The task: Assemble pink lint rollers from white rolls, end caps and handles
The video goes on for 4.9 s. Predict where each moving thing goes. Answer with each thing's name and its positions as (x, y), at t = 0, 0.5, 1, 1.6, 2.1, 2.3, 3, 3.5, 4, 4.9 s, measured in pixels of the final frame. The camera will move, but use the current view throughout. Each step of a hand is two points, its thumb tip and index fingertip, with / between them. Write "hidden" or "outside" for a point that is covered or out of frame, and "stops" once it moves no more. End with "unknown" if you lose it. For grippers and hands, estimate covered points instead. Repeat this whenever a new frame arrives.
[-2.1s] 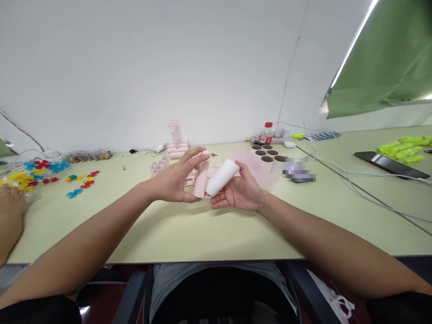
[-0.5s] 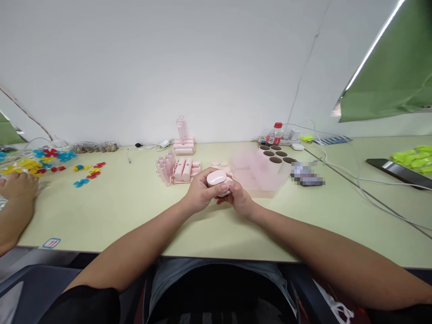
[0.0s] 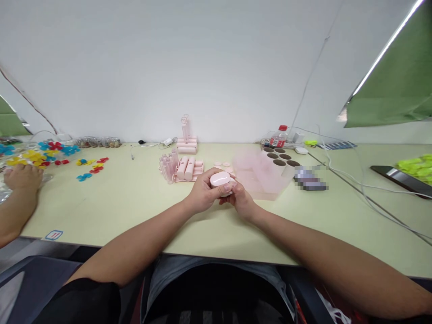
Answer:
pink roller housing: (219, 180) (219, 181) (220, 181) (221, 182) (219, 183) (220, 183) (214, 192) (215, 191) (227, 186) (212, 199)
left hand: (255, 187)/(251, 180) (252, 187)/(251, 179) (252, 187)/(251, 178) (252, 188)/(252, 176) (250, 189)/(250, 178) (250, 188)/(250, 179) (235, 169)/(242, 168) (237, 169)/(242, 168) (242, 173)/(247, 165) (219, 158)/(218, 156)
right hand: (251, 180)/(237, 179) (249, 178)/(234, 186) (251, 179)/(233, 189) (253, 179)/(234, 188) (251, 181)/(233, 187) (251, 182)/(232, 187) (245, 179)/(237, 192) (246, 175)/(238, 193) (248, 173)/(233, 189) (237, 201)/(236, 178)

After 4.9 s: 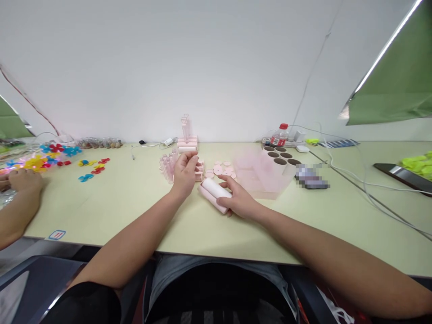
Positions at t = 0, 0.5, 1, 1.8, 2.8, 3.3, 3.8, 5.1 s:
translucent pink handle: hidden hidden (168, 170) (158, 175) (225, 203) (221, 191) (219, 193) (220, 194)
pink heart-loop handle tip: hidden hidden hidden hidden hidden (170, 162) (208, 183) (211, 188)
left hand: (219, 158)/(218, 156) (225, 161)/(224, 159) (186, 163)/(184, 162) (173, 167)/(169, 166) (185, 171)/(182, 171) (194, 148)/(186, 154) (240, 181)/(224, 197) (242, 184)/(231, 198)
right hand: (238, 200)/(237, 178) (243, 197)/(238, 184) (242, 193)/(238, 184) (242, 191)/(240, 189) (236, 205)/(246, 210) (236, 198)/(241, 199) (234, 200)/(242, 204) (237, 201)/(241, 199)

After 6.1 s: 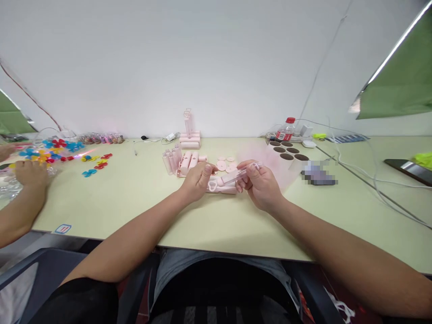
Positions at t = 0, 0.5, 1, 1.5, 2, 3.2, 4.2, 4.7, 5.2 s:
white lint roll: (222, 183) (218, 185) (214, 167) (215, 166) (215, 170) (208, 163) hidden hidden (207, 165)
pink roller housing: (222, 190) (220, 192) (222, 175) (223, 175) (223, 178) (216, 171) hidden hidden (217, 170)
translucent pink handle: (236, 177) (237, 203) (235, 197) (234, 196) (236, 202) (229, 191) hidden hidden (226, 189)
pink heart-loop handle tip: (214, 184) (249, 225) (247, 218) (251, 217) (255, 224) (244, 208) hidden hidden (240, 209)
translucent pink roller cover: hidden hidden hidden hidden hidden hidden hidden (272, 163) (190, 123)
left hand: (231, 165)/(238, 174) (246, 196)/(244, 181) (241, 173)/(240, 171) (240, 175)/(240, 170) (240, 179)/(241, 171) (236, 172)/(233, 166) (288, 183)/(288, 176) (301, 183)/(302, 183) (207, 138)/(197, 125)
right hand: (269, 164)/(260, 170) (246, 188)/(250, 200) (248, 186)/(250, 191) (244, 187)/(248, 192) (241, 188)/(247, 197) (240, 184)/(239, 194) unknown

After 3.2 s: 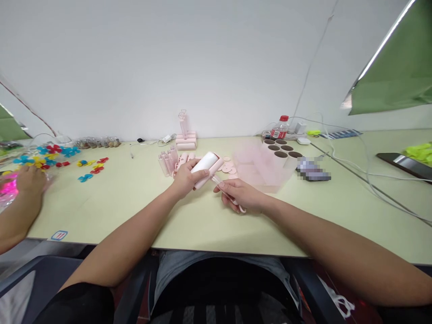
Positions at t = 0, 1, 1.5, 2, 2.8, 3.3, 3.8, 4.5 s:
white lint roll: (205, 165) hidden hidden (203, 167) (197, 176) (198, 175) (198, 175) (206, 176)
pink roller housing: (210, 173) hidden hidden (208, 173) (205, 183) (205, 182) (205, 181) (212, 182)
translucent pink handle: (225, 192) hidden hidden (223, 190) (219, 193) (220, 194) (220, 194) (226, 202)
pink heart-loop handle tip: (242, 208) hidden hidden (238, 209) (240, 215) (240, 214) (240, 215) (243, 223)
translucent pink roller cover: hidden hidden (267, 162) (183, 126) (185, 168) (192, 170) (196, 173) (205, 174)
left hand: (232, 172)/(229, 167) (283, 181)/(284, 175) (296, 181)/(297, 181) (200, 140)/(190, 127) (215, 155)/(219, 148) (219, 157)/(223, 150) (226, 165)/(230, 156) (233, 166)/(234, 153)

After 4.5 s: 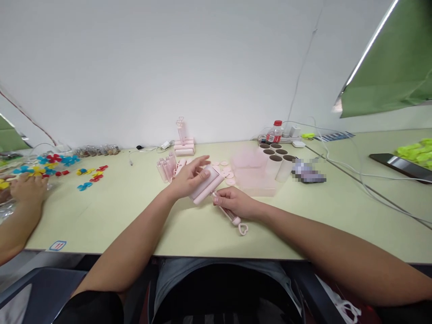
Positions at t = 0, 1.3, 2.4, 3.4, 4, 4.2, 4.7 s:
white lint roll: (205, 182) (260, 141) (198, 133) (188, 138) hidden hidden hidden
pink roller housing: (210, 188) (255, 152) (197, 140) (187, 143) (185, 146) stops
translucent pink handle: (225, 207) (244, 172) (187, 127) (184, 129) hidden hidden hidden
pink heart-loop handle tip: (242, 228) (236, 190) (178, 113) (181, 121) hidden hidden hidden
translucent pink roller cover: (203, 180) (261, 139) (199, 132) (189, 136) hidden hidden hidden
left hand: (230, 171)/(231, 158) (259, 205)/(251, 200) (202, 121)/(201, 117) (198, 133)/(194, 133) (214, 131)/(211, 127) (224, 162)/(223, 166) (226, 179)/(229, 182)
right hand: (231, 200)/(241, 207) (268, 160)/(260, 167) (244, 182)/(237, 178) (239, 189)/(232, 182) (311, 147)/(308, 143) (309, 166)/(312, 152) (305, 168)/(315, 163)

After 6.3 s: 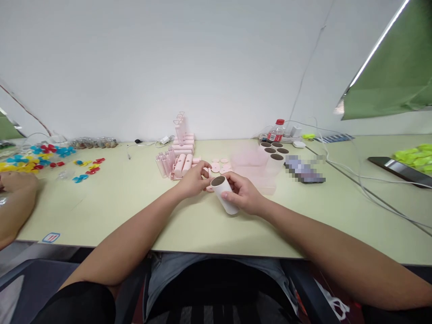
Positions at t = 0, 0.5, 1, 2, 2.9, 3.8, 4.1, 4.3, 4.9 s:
white lint roll: (225, 195) (224, 195) (226, 192) (226, 191) (230, 186) (235, 176) (236, 174) (239, 168) (236, 166)
round pink end cap: (208, 176) (217, 170) (221, 173) (221, 173) (228, 168) (241, 157) (244, 156) (255, 157) (255, 161)
round pink end cap: (210, 189) (210, 189) (210, 189) (210, 189) hidden (215, 182) (212, 181) (214, 176) (214, 170)
left hand: (237, 179)/(233, 171) (238, 167)/(244, 168) (244, 173)/(244, 174) (244, 176)/(246, 173) (245, 186)/(246, 159) (240, 181)/(243, 181) (242, 182)/(231, 184) (238, 173)/(232, 181) (239, 168)/(234, 174)
right hand: (241, 196)/(237, 184) (239, 195)/(237, 184) (240, 190)/(239, 182) (240, 188)/(240, 181) (249, 178)/(247, 163) (259, 167)/(260, 159) (262, 165)/(264, 159) (267, 161)/(276, 159) (263, 161)/(275, 162)

